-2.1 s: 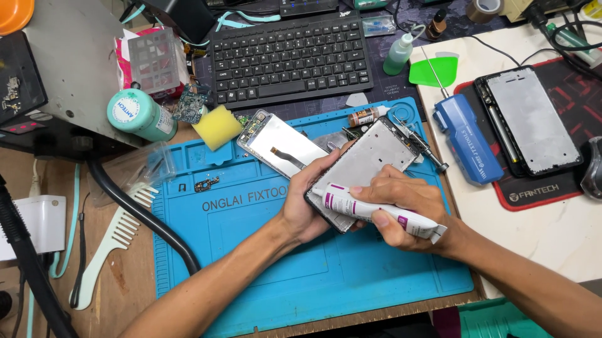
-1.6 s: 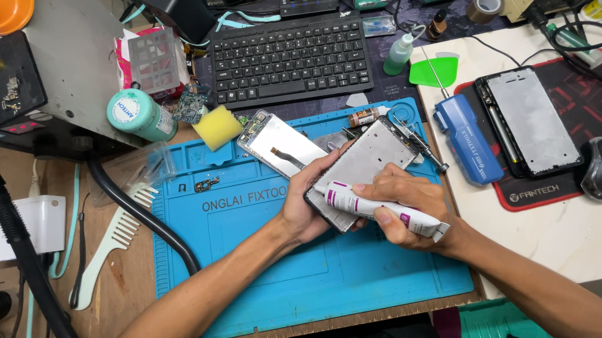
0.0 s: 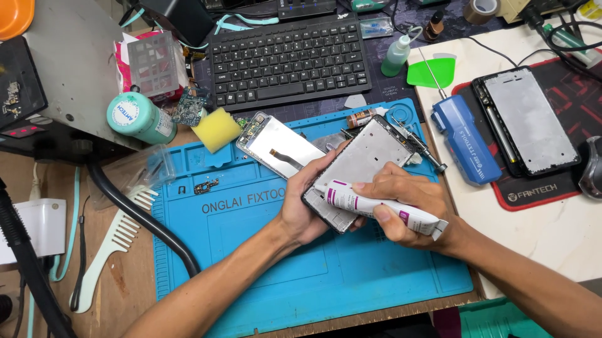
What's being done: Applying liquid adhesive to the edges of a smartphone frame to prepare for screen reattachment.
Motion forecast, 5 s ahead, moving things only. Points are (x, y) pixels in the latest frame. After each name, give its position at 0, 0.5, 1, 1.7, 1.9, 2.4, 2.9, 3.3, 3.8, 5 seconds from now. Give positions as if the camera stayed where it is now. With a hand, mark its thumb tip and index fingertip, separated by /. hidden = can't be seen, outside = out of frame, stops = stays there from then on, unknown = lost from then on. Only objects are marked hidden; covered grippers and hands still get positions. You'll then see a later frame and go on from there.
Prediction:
white and purple adhesive tube: (381, 207) (384, 204) (385, 204) (387, 202) (385, 204) (387, 201) (390, 197) stops
right hand: (377, 205)/(356, 186) (379, 203)/(360, 186) (378, 202)/(359, 185) (382, 199)/(363, 183) (380, 203)/(360, 186) (381, 200)/(365, 183) (384, 197)/(370, 182) stops

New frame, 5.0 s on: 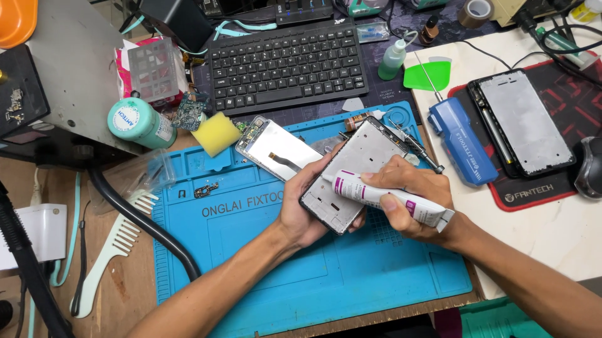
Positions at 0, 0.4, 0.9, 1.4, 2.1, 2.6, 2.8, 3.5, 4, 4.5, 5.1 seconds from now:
white and purple adhesive tube: (388, 198) (424, 174) (400, 182) (400, 183) (397, 185) (397, 186) (397, 186) (395, 189) (394, 191) (392, 196) (392, 196)
left hand: (330, 157)/(362, 147) (330, 155)/(370, 161) (331, 153)/(368, 167) (328, 152)/(366, 172) (328, 153)/(367, 172) (327, 152)/(368, 171) stops
right hand: (383, 198)/(369, 184) (433, 169)/(414, 151) (400, 173)/(387, 160) (396, 177)/(384, 162) (395, 180)/(382, 165) (396, 179)/(384, 164) (395, 180)/(380, 166) (394, 189)/(380, 172) (391, 191)/(378, 175) (387, 194)/(373, 177) (388, 196)/(375, 178)

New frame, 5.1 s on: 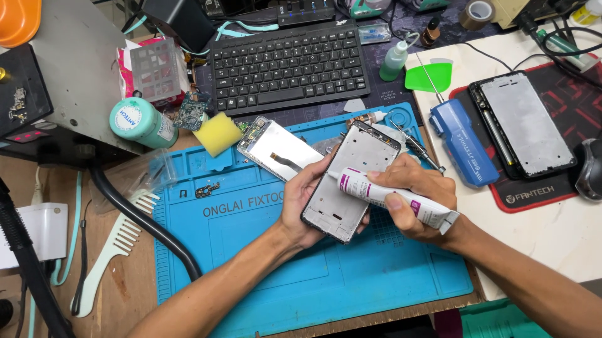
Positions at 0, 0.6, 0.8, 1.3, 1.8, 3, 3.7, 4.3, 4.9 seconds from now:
black phone frame with silver plate: (351, 182) (351, 182) (350, 181) (350, 182) (350, 181) (352, 182) (351, 182) (352, 187) (349, 195)
white and purple adhesive tube: (393, 197) (392, 198) (390, 201) (390, 200) (391, 199) (390, 203) (385, 210) (417, 192) (424, 171)
left hand: (329, 155)/(369, 168) (327, 154)/(369, 167) (328, 153)/(370, 164) (329, 154)/(371, 164) (329, 151)/(371, 161) (330, 153)/(370, 161) (329, 154)/(367, 163) (331, 161)/(370, 165) (335, 156)/(382, 165)
right hand: (389, 197)/(377, 179) (387, 197)/(373, 179) (386, 200)/(371, 183) (385, 199)/(370, 182) (388, 197)/(372, 180) (387, 203)/(370, 184) (379, 206)/(360, 188) (411, 193)/(398, 171) (423, 166)/(414, 147)

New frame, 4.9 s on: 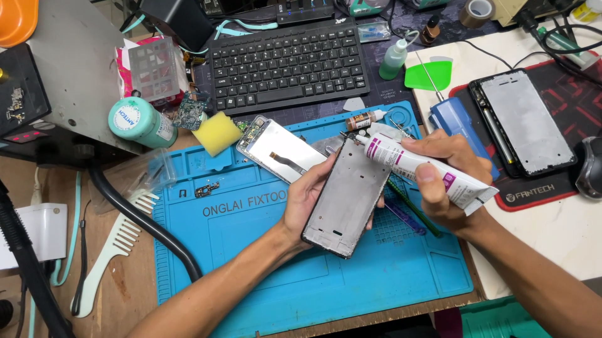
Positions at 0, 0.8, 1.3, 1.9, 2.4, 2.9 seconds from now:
white and purple adhesive tube: (423, 170) (420, 171) (417, 172) (414, 174) stops
right hand: (422, 165)/(414, 146) (419, 165)/(407, 146) (416, 168)/(404, 149) (411, 168)/(398, 151) stops

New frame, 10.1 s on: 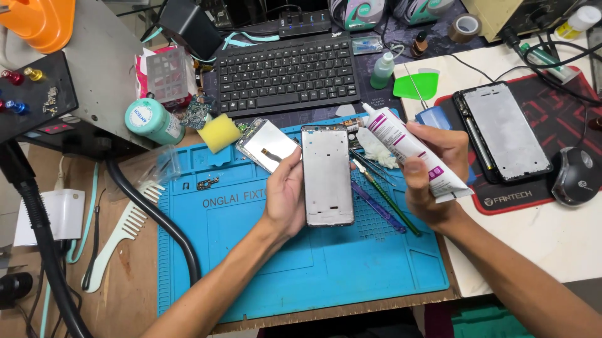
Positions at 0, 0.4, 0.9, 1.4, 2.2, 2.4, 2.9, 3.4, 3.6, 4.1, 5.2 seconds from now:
black phone frame with silver plate: (327, 176) (354, 168) (346, 166) stops
white and purple adhesive tube: (415, 153) (391, 148) (366, 164) (369, 168) (370, 170) (369, 171) (370, 171) (367, 173) (368, 173) (367, 176) (365, 179)
left hand: (298, 142)/(344, 142) (288, 153)/(347, 144) (289, 154)/(325, 140) (298, 155)/(342, 149) stops
right hand: (411, 157)/(419, 128) (383, 156)/(387, 121) (361, 164)/(358, 144) (364, 171)/(360, 152) (364, 170)/(360, 151) (364, 171)/(360, 152) (364, 172)/(361, 153) (362, 172)/(358, 154) (362, 171)/(357, 155) (367, 173)/(360, 157) (365, 172)/(357, 162)

